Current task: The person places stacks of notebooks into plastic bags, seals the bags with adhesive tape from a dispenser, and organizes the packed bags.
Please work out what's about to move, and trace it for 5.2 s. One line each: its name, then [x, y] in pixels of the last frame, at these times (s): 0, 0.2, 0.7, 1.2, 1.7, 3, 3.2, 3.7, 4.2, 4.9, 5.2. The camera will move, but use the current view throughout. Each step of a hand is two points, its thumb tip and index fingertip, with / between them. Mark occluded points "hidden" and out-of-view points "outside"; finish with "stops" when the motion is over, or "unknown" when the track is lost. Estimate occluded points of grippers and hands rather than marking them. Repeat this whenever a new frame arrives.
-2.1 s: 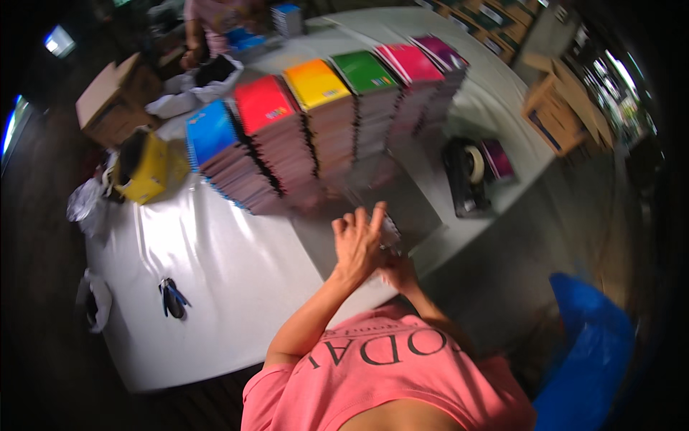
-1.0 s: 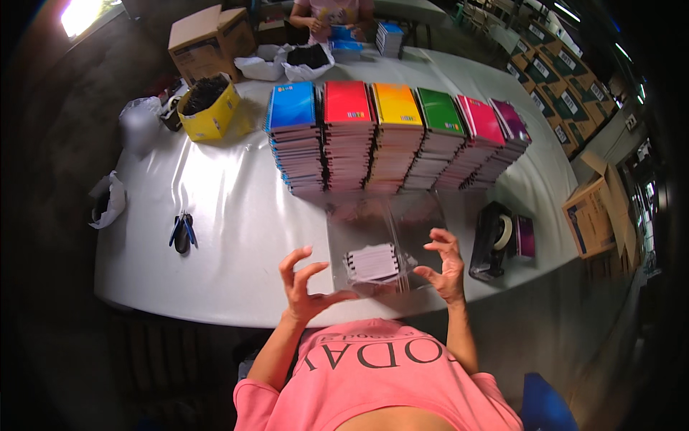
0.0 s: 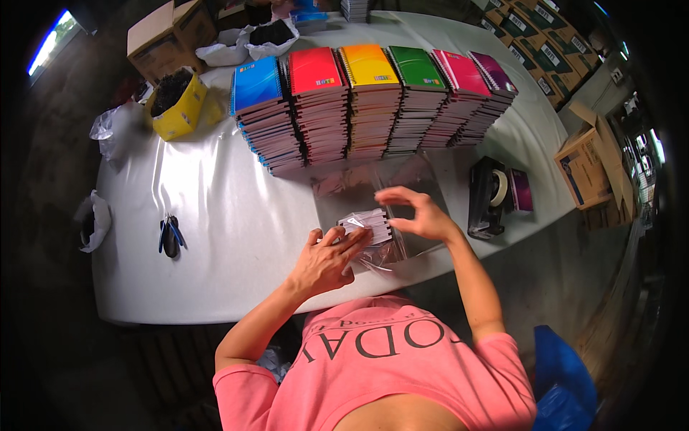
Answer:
left hand: [345, 274]/[368, 235] [342, 272]/[368, 235] [333, 280]/[373, 242] [329, 277]/[375, 242] [331, 276]/[378, 243] [369, 239]/[361, 231] [369, 230]/[359, 224] [368, 224]/[336, 191] [367, 222]/[352, 202] [357, 227]/[357, 218] [361, 237]/[350, 198]
right hand: [391, 230]/[379, 206] [365, 189]/[358, 172] [493, 217]/[491, 223] [499, 241]/[502, 242] [374, 225]/[377, 170] [379, 237]/[381, 231] [376, 235]/[376, 209] [374, 225]/[365, 191] [368, 199]/[360, 179] [364, 226]/[365, 214] [367, 229]/[369, 221]

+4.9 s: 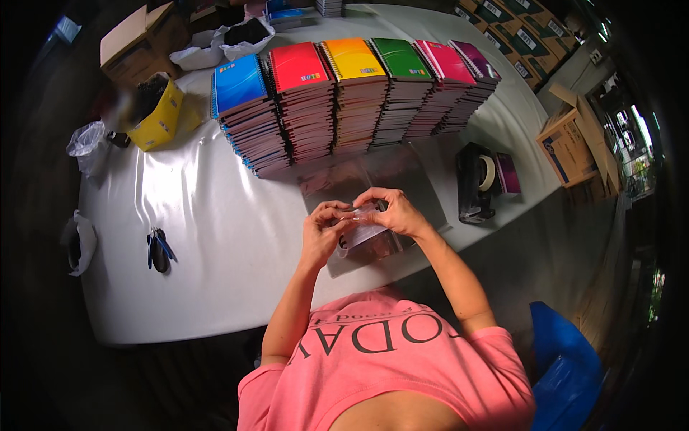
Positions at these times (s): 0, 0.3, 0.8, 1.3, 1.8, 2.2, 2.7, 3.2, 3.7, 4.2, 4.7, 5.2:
plastic-wrapped notebook pack with purple cover: [361, 230] [358, 233] [364, 226] [364, 227] [361, 227] [366, 227] [369, 232] [463, 214] [514, 168] [509, 162] stops
left hand: [351, 224]/[350, 214] [356, 233]/[343, 195] [352, 246]/[360, 228] [354, 248]/[365, 240] [353, 248]/[363, 239] [360, 249]/[360, 238] [364, 259]/[365, 219] [447, 280]/[492, 286] [365, 240]/[353, 199] [323, 243]/[297, 215] [257, 268]/[226, 249] [242, 258]/[220, 234]
right hand: [359, 222]/[358, 209] [362, 224]/[363, 216] [416, 246]/[406, 240] [487, 197]/[481, 204] [495, 228]/[496, 230] [373, 233]/[366, 253] [364, 246]/[367, 249] [482, 230]/[469, 192] [519, 166]/[511, 151] [513, 144]/[517, 128] [318, 131]/[286, 83] [273, 105]/[245, 92]

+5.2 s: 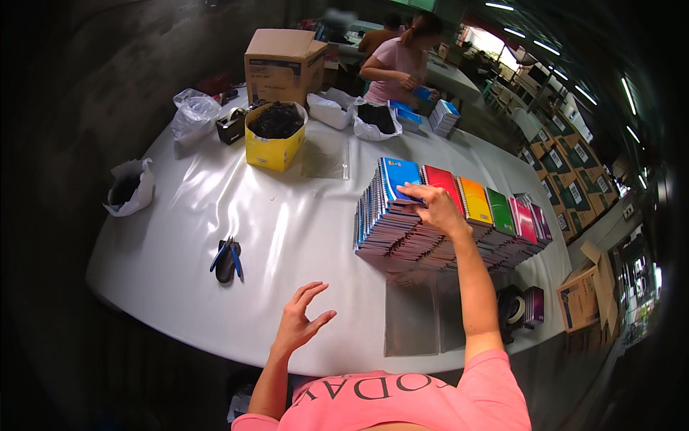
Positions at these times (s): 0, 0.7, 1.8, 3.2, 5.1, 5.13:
bunch of assorted colored spiral notebooks: [402, 180] [369, 226] [397, 176] [418, 280] [444, 287] [444, 286]
left hand: [336, 314]/[327, 286] [361, 229]/[367, 220] [398, 173]/[373, 148] [412, 288]/[404, 263] [443, 295]/[440, 280] [443, 294]/[440, 280]
right hand: [411, 208]/[399, 186] [401, 270]/[397, 215] [426, 219]/[432, 177] [448, 202]/[443, 182] [493, 234]/[493, 210] [493, 234]/[493, 210]

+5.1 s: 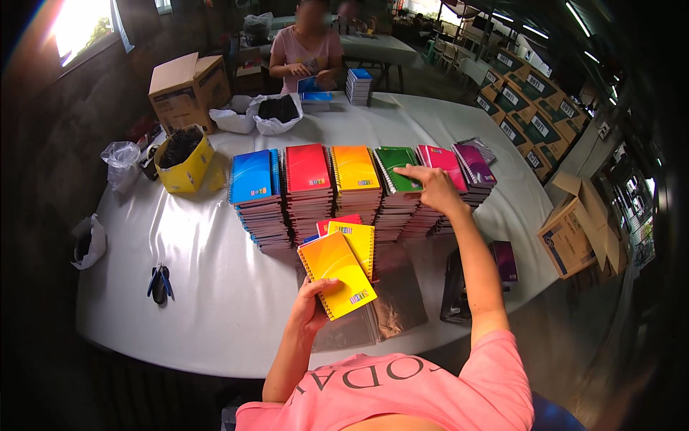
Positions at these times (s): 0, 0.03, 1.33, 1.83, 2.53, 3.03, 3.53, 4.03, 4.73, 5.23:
bunch of assorted colored spiral notebooks: [338, 272] [339, 271] [369, 271] [369, 262] [369, 280] [370, 282] [377, 283] [377, 288] [373, 321] [358, 306]
left hand: [334, 282]/[337, 264] [334, 281]/[337, 264] [355, 274]/[368, 262] [332, 258]/[361, 250] [357, 278]/[362, 260] [356, 276]/[358, 257] [346, 274]/[361, 263] [358, 292]/[356, 271] [333, 322]/[363, 318] [324, 303]/[349, 296]
right hand: [408, 195]/[398, 167] [409, 195]/[398, 167] [455, 176]/[452, 160] [414, 275]/[401, 262] [441, 244]/[442, 190] [415, 314]/[396, 263] [393, 334]/[384, 288] [404, 303]/[409, 272] [412, 254]/[390, 206] [471, 213]/[472, 203]

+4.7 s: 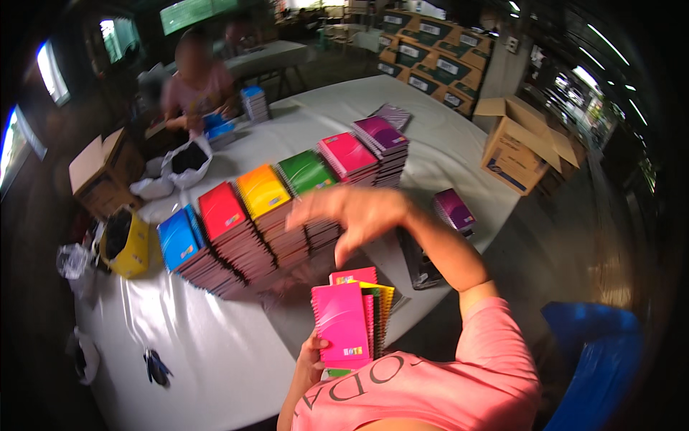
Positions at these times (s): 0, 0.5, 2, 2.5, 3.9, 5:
bunch of assorted colored spiral notebooks: [347, 321] [327, 313] [324, 322] [326, 304] [328, 293] [323, 299]
left hand: [311, 338]/[336, 323] [294, 325]/[315, 308] [341, 329]/[300, 312] [341, 325]/[295, 309] [313, 332]/[288, 302] [261, 344]/[238, 324]
right hand: [345, 248]/[302, 214] [387, 184]/[383, 173] [329, 337]/[320, 299] [329, 321]/[323, 288] [322, 292]/[321, 286] [317, 299]/[329, 264]

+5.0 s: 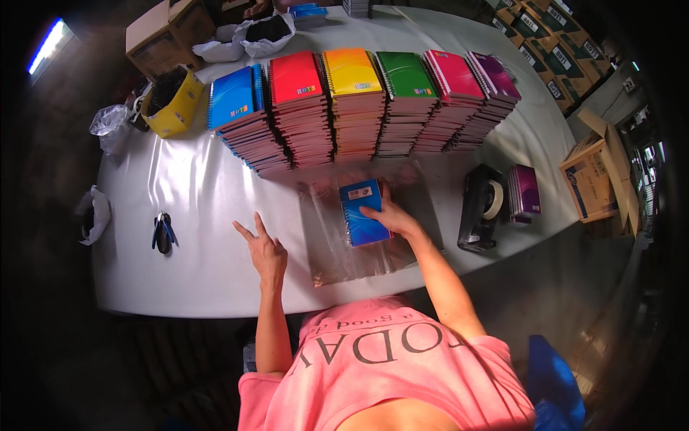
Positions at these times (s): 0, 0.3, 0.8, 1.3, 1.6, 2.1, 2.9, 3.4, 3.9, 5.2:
clear plastic wrapping sheet: [368, 226] [368, 226] [368, 226] [386, 227] [394, 219] [362, 226] [368, 223] [369, 222] [370, 222] [363, 226]
left hand: [281, 237]/[267, 208] [362, 225]/[361, 203] [364, 229]/[362, 198] [366, 229]/[363, 198] [366, 229]/[364, 201] [375, 227]/[387, 195] [367, 228]/[375, 208] [363, 231]/[371, 210] [369, 237]/[358, 206] [363, 223]/[360, 196]
right hand: [359, 210]/[384, 179] [360, 208]/[384, 177] [406, 229]/[427, 209] [420, 222]/[443, 207] [437, 221]/[443, 210] [395, 224]/[396, 220] [394, 209]/[391, 197] [382, 173]/[373, 146] [379, 219]/[376, 210] [446, 215]/[461, 191]

